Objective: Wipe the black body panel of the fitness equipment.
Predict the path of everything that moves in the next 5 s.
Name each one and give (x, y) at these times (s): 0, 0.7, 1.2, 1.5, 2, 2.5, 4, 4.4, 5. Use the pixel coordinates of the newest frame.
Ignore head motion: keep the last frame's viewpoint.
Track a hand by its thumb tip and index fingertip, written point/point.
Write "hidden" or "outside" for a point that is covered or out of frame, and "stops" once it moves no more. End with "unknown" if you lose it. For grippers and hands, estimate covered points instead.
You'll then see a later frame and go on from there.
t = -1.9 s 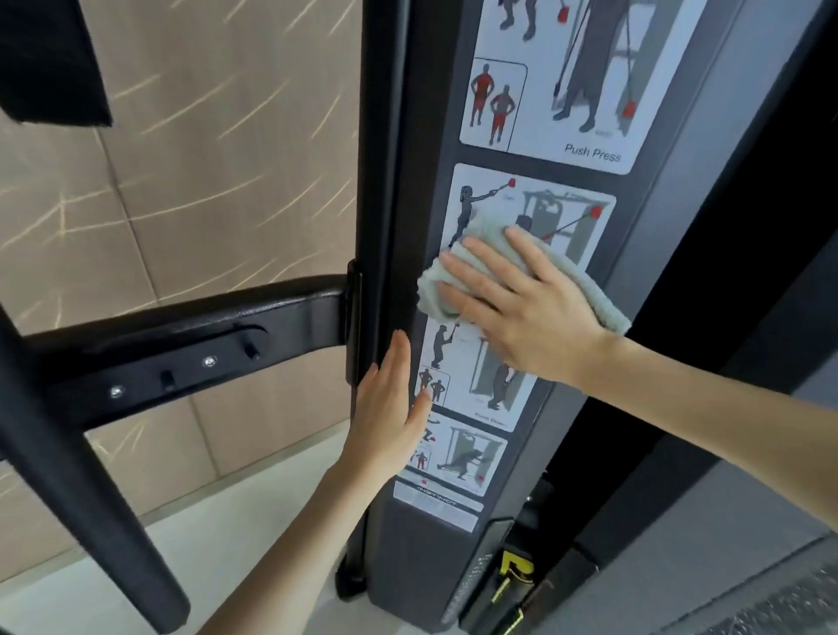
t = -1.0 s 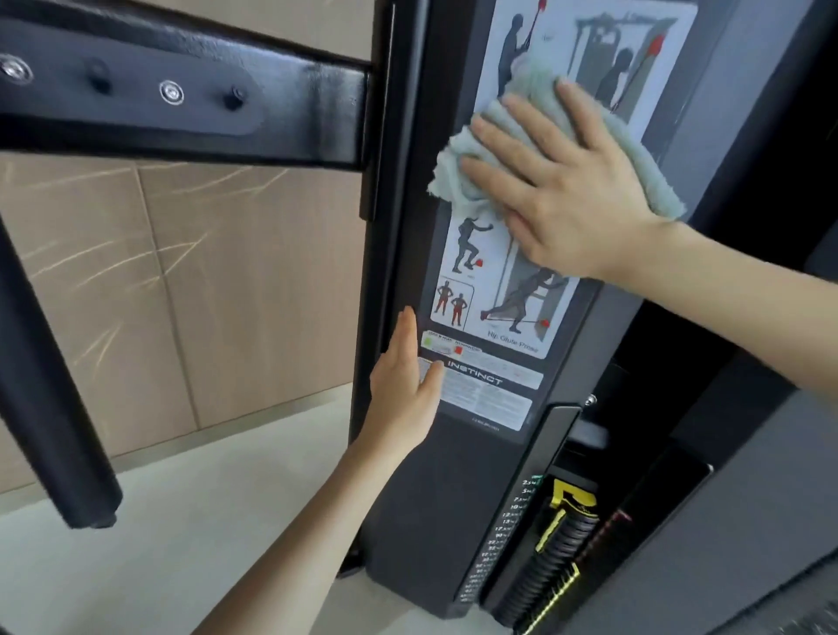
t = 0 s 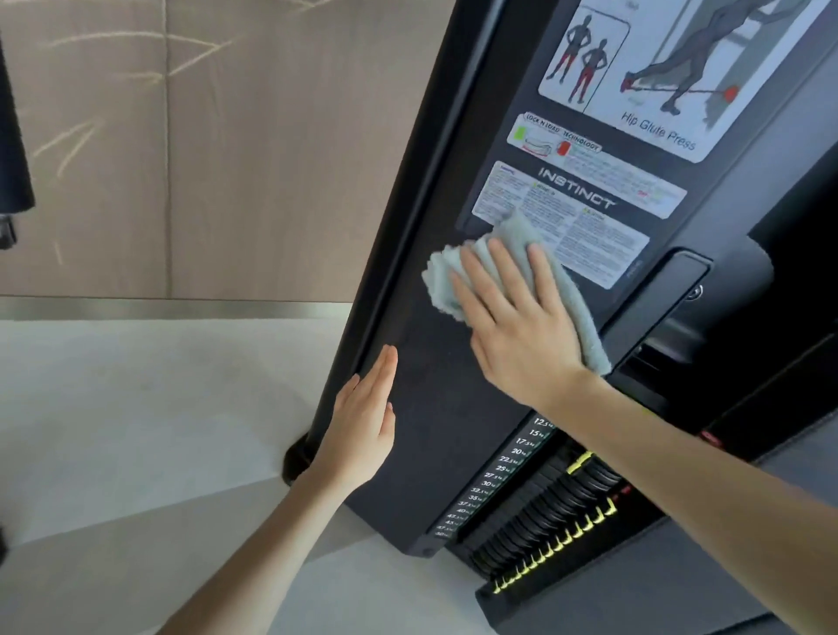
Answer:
light blue-green rag: (516, 285) (452, 360) (474, 346) (437, 412) (465, 362) (405, 447) (596, 196) outside outside
left hand: (384, 400)/(391, 345) (356, 419)/(371, 370) (366, 461)/(366, 406) (360, 474)/(362, 415) (345, 485)/(358, 429) (319, 478)/(332, 427) (451, 318)/(452, 243) (507, 198)/(506, 108) (522, 201)/(514, 98)
right hand: (480, 315)/(466, 261) (426, 379)/(410, 335) (453, 351)/(439, 314) (419, 427)/(395, 391) (433, 371)/(423, 336) (393, 465)/(370, 429) (533, 230)/(535, 161) outside outside

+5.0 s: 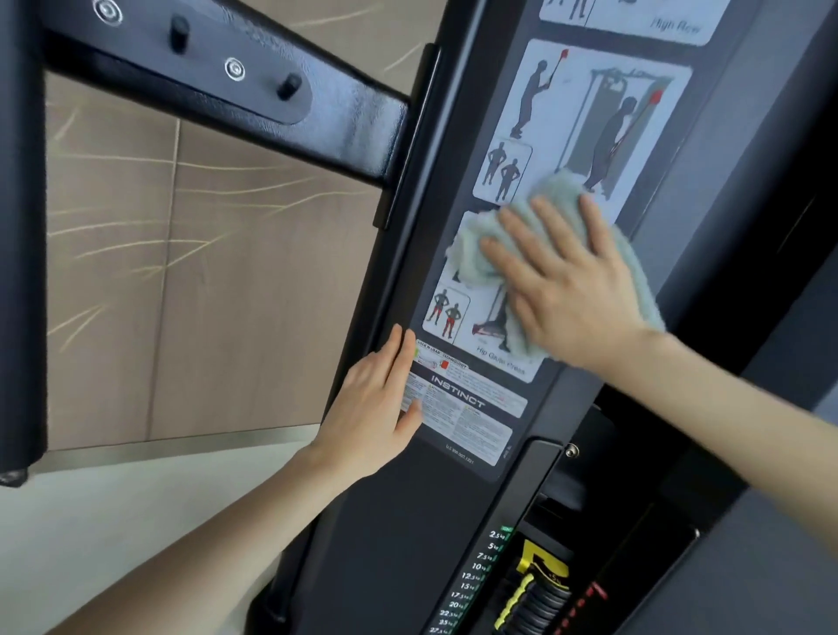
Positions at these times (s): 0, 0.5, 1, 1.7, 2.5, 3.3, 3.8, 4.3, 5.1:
light blue-green rag: (555, 262) (500, 229) (606, 151) (542, 317) (404, 508) (349, 627) (389, 540) (390, 542) (325, 620)
left hand: (422, 398)/(408, 329) (424, 400)/(408, 329) (425, 387)/(411, 319) (376, 461)/(370, 400) (308, 558)/(329, 504) (291, 606)/(314, 554) (327, 578)/(326, 527) (426, 549)/(391, 498) (326, 599)/(294, 596)
right hand: (511, 283)/(497, 232) (455, 254)/(443, 203) (560, 173)/(549, 126) (505, 317)/(503, 270) (384, 521)/(365, 481) outside/(314, 600) (369, 544)/(360, 499) (419, 505)/(406, 491) (451, 449)/(430, 419)

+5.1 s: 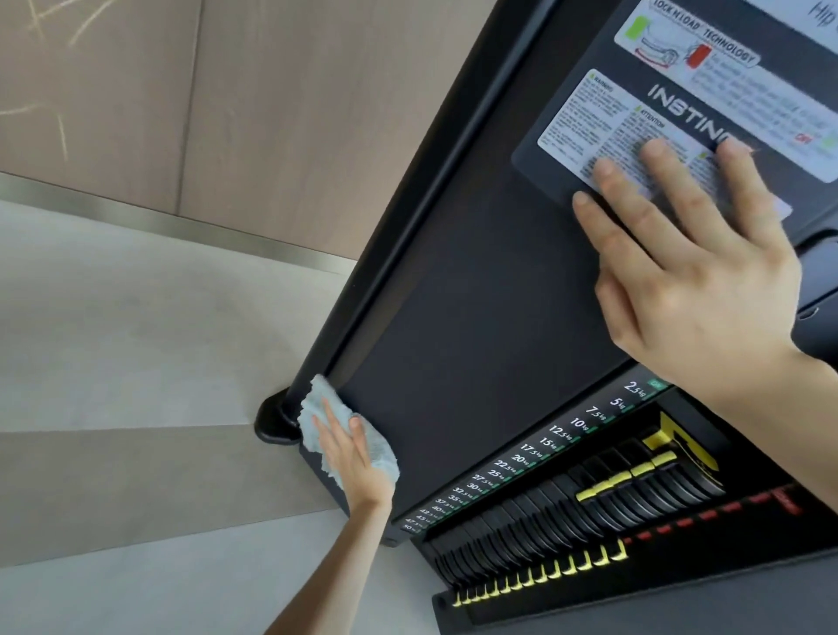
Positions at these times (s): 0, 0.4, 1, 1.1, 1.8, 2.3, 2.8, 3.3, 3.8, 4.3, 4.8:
light blue-green rag: (346, 432) (351, 469) (525, 230) (592, 163) outside hidden hidden hidden hidden hidden hidden
left hand: (352, 411)/(314, 400) (342, 441)/(316, 439) (582, 215)/(549, 141) (672, 153)/(643, 64) unknown
right hand: (620, 242)/(600, 185) (622, 242)/(600, 183) (659, 221)/(617, 205) (794, 155)/(749, 135) outside outside unknown

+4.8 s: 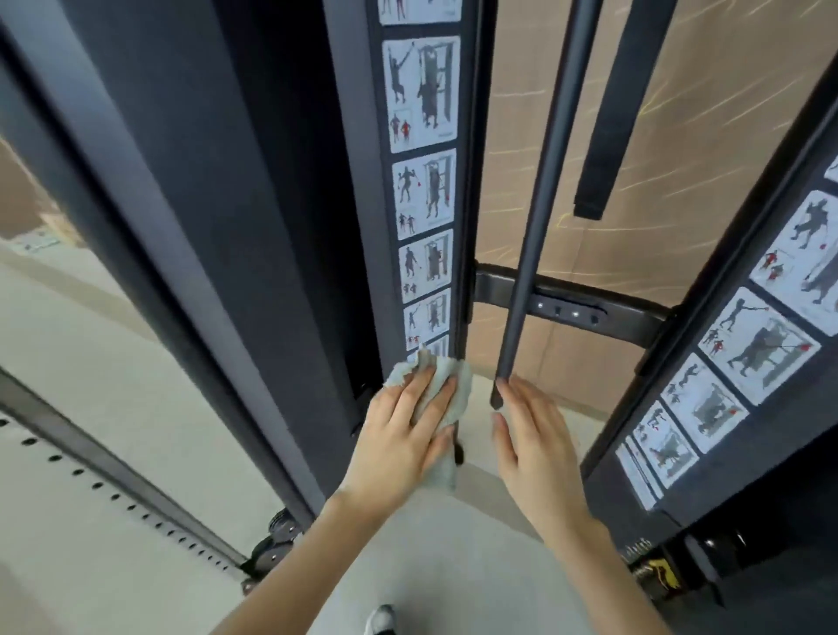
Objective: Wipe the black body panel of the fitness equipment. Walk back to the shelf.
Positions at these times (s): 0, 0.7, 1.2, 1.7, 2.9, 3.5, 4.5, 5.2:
light blue-green rag: (429, 408) outside hidden hidden outside outside outside outside
left hand: (448, 417)/(449, 375) outside unknown
right hand: (502, 412)/(502, 384) outside unknown

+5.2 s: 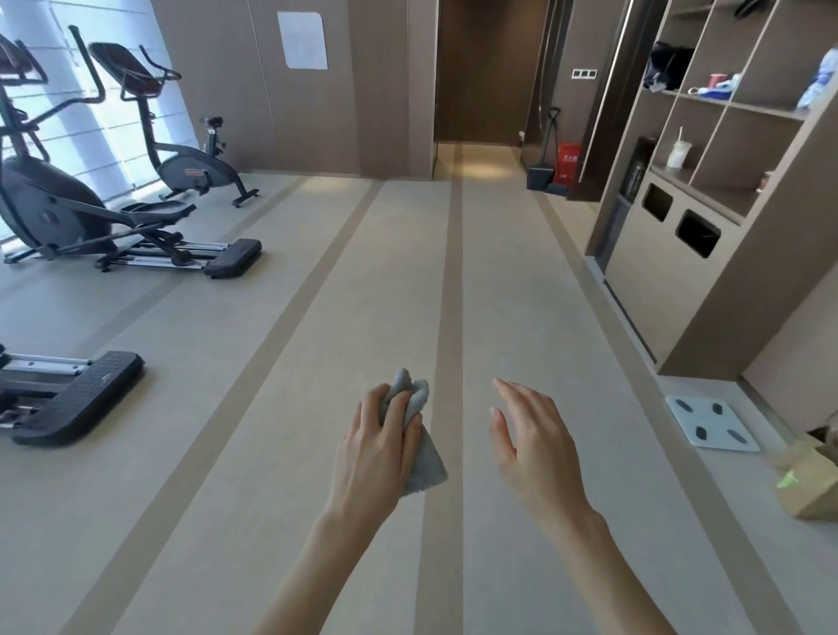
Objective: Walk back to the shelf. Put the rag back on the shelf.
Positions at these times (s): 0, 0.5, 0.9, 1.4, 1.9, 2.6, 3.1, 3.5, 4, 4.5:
light blue-green rag: (411, 435) (456, 255) (491, 207) (540, 171) (569, 151) (625, 137) (652, 141) (667, 148) (678, 170) (676, 176)
left hand: (409, 408)/(409, 398) (457, 238)/(456, 244) (494, 193)/(492, 200) (543, 160)/(540, 167) (571, 142)/(570, 148) (628, 129)/(626, 135) (655, 135)/(655, 139) (671, 141)/(669, 150) (687, 167)/(687, 172) (682, 176)/(686, 181)
right hand: (499, 409)/(498, 386) (505, 241)/(507, 236) (530, 202)/(532, 200) (570, 164)/(572, 165) (593, 146)/(596, 146) (646, 137)/(649, 134) (671, 140)/(674, 141) (683, 146)/(688, 148) (690, 160)/(695, 163) (687, 167)/(691, 171)

